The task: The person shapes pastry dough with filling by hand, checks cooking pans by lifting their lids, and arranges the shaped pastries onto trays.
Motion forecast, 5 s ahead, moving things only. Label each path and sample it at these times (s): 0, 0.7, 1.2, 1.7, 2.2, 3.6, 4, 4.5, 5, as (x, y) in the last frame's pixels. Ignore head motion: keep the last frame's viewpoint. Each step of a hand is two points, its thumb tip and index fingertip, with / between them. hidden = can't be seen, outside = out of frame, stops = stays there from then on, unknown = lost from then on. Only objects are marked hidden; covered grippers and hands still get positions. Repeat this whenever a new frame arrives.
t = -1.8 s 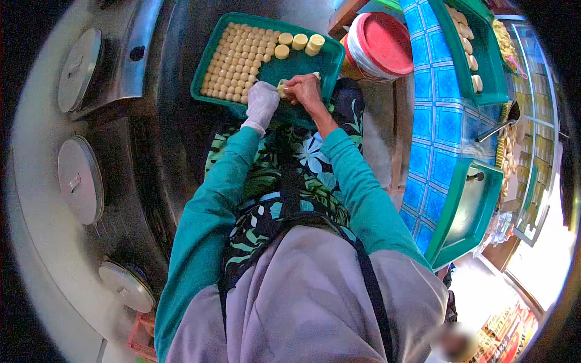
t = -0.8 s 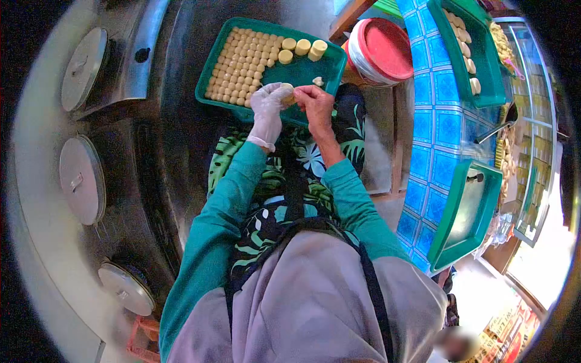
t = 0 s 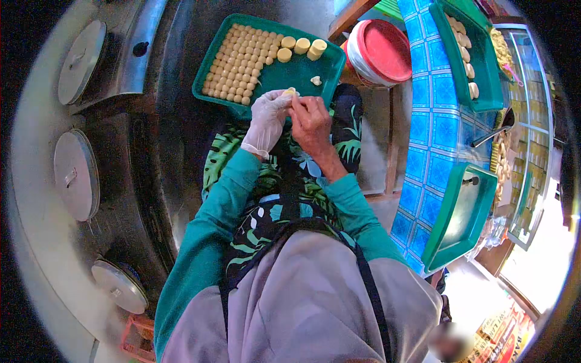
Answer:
round filled dough pastry: (290, 94) (303, 116) (301, 122) (305, 117) (305, 118) (303, 110) (295, 113) (299, 103) (297, 108)
left hand: (289, 95)/(291, 91) (308, 118)/(312, 110) (307, 113)/(307, 102) (305, 103)/(308, 96) (308, 105)/(309, 100) (301, 109)/(305, 107) (296, 104)/(299, 105) (302, 102)/(304, 97) (293, 102)/(294, 96)
right hand: (294, 110)/(294, 103) (311, 111)/(311, 106) (312, 108)/(307, 109) (342, 104)/(307, 103) (338, 104)/(305, 99) (309, 103)/(308, 102) (307, 117)/(310, 115) (309, 110)/(311, 102) (301, 109)/(301, 102)

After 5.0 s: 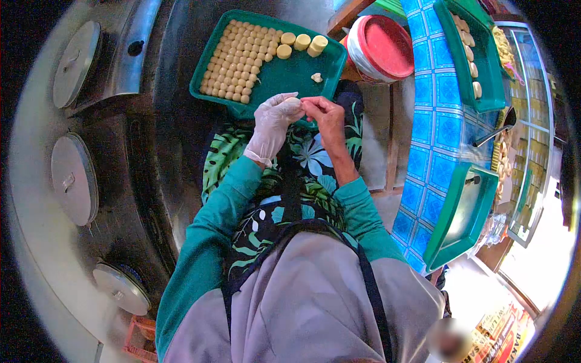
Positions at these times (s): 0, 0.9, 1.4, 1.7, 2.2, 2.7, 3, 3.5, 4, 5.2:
round filled dough pastry: (298, 107) (287, 94) (292, 97) (300, 103) (296, 108) (297, 102) (292, 101) (304, 92) (311, 100) (318, 102)
left hand: (294, 100)/(295, 94) (280, 89)/(282, 82) (284, 92)/(294, 83) (296, 98)/(302, 94) (297, 100)/(305, 94) (298, 97)/(302, 88) (281, 82)/(302, 78) (295, 87)/(305, 74) (298, 89)/(310, 80) (306, 90)/(319, 74)
right hand: (302, 108)/(302, 101) (318, 76)/(319, 73) (312, 96)/(312, 90) (307, 102)/(309, 94) (309, 104)/(309, 98) (312, 106)/(307, 96) (308, 115)/(298, 97) (341, 97)/(345, 67) (303, 109)/(330, 79) (325, 102)/(336, 66)

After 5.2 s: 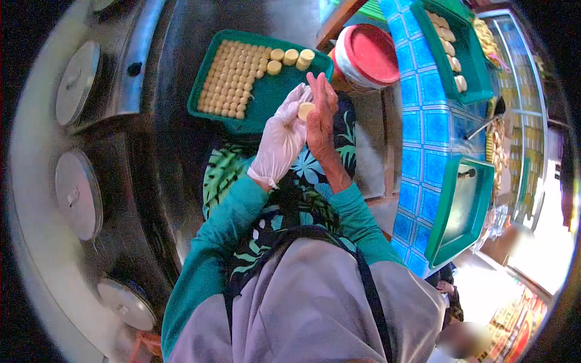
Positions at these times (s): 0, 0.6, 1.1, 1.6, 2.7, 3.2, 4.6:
round filled dough pastry: (306, 112) (325, 105) (483, 78) (457, 51) hidden hidden hidden
green tray of filling balls and dough discs: (260, 82) (260, 82) (260, 82) (260, 82) (260, 82) (261, 85) (281, 33)
left hand: (294, 101)/(305, 85) (318, 102)/(325, 89) (155, 124)/(175, 94) unknown
right hand: (312, 110)/(320, 76) (324, 110)/(329, 99) (490, 85)/(489, 75) (461, 50)/(459, 51) (228, 159)/(218, 154) (252, 115)/(246, 122) (283, 50)/(274, 60)

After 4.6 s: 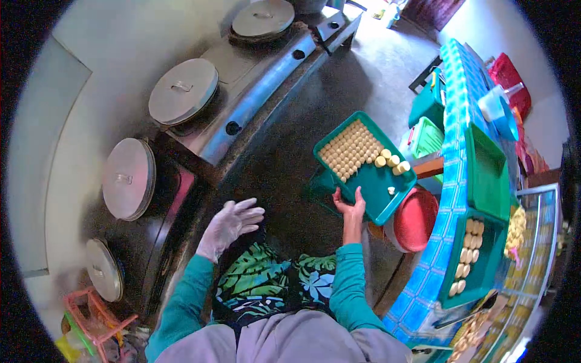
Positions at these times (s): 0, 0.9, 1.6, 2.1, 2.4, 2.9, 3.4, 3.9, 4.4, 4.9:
green tray of filling balls and dough discs: (365, 167) (362, 149) (362, 149) (362, 149) (362, 149) (362, 149) (362, 149) (362, 149) (362, 149) hidden
aluminium pan lid with handle: (182, 90) (182, 90) (182, 93) (229, 37) (190, 72) (177, 94) (180, 94) (187, 92) (163, 97) (163, 97)
left hand: (231, 201)/(252, 200) (184, 230)/(195, 235) (170, 274)/(178, 274) (266, 303)/(264, 303) (239, 293)/(244, 292) (314, 291)/(313, 290) (253, 318)/(255, 314) (225, 333)/(230, 333) (219, 330)/(222, 327) (240, 328)/(245, 327)
right hand: (357, 186)/(346, 187) (344, 194)/(337, 202) (179, 89)/(183, 85) (231, 31)/(235, 29) (191, 66)/(194, 63) (177, 93)/(179, 86) (181, 92)/(183, 85) (188, 88)/(188, 83) (117, 170)/(117, 165) (125, 171)/(127, 162)

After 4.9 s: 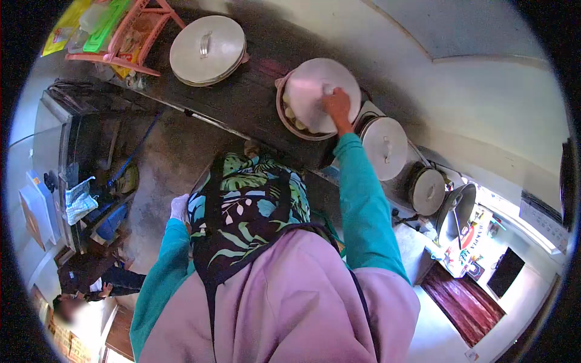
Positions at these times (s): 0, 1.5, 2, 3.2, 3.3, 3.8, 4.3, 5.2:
large pinkish aluminium pan lid: (322, 94) (306, 99) (260, 102) stops
small aluminium pan lid: (207, 49) (207, 49) (199, 49) (197, 53) (198, 52) (171, 47) stops
left hand: (188, 194)/(191, 198) (192, 208)/(193, 210) (194, 221)/(197, 222) (204, 228)/(206, 228) (209, 231)/(211, 233) (190, 229)/(195, 230) (203, 232)/(208, 236) (209, 211)/(211, 214)
right hand: (327, 95)/(335, 95) (312, 101)/(321, 98) (190, 50)/(207, 42) (195, 51)/(206, 46) (195, 52)/(206, 46) (166, 48)/(178, 37) (172, 126)/(173, 122) (213, 152)/(214, 153)

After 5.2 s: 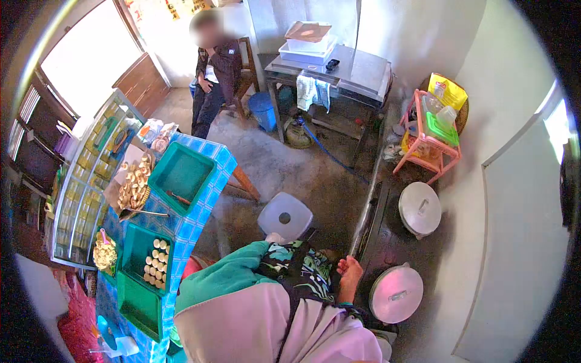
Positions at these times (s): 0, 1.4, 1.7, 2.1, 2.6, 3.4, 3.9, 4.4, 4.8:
small aluminium pan lid: (420, 208) (420, 208) (420, 208) (420, 208) (415, 225) (420, 232) (420, 229) (414, 223) (416, 224)
left hand: (283, 241)/(278, 241) (278, 245)/(272, 245) (307, 228)/(301, 226) (416, 221)/(411, 217) (414, 226)/(415, 223) (424, 231)/(422, 230) (423, 230)/(420, 229) (418, 223)/(414, 220) (421, 223)/(417, 223)
right hand: (351, 257)/(349, 256) (357, 278)/(355, 277) (337, 297)/(335, 295) (342, 299)/(339, 298) (320, 314)/(320, 311) (325, 313)/(325, 311) (328, 309)/(327, 308) (328, 308)/(327, 307) (324, 304)/(324, 303)

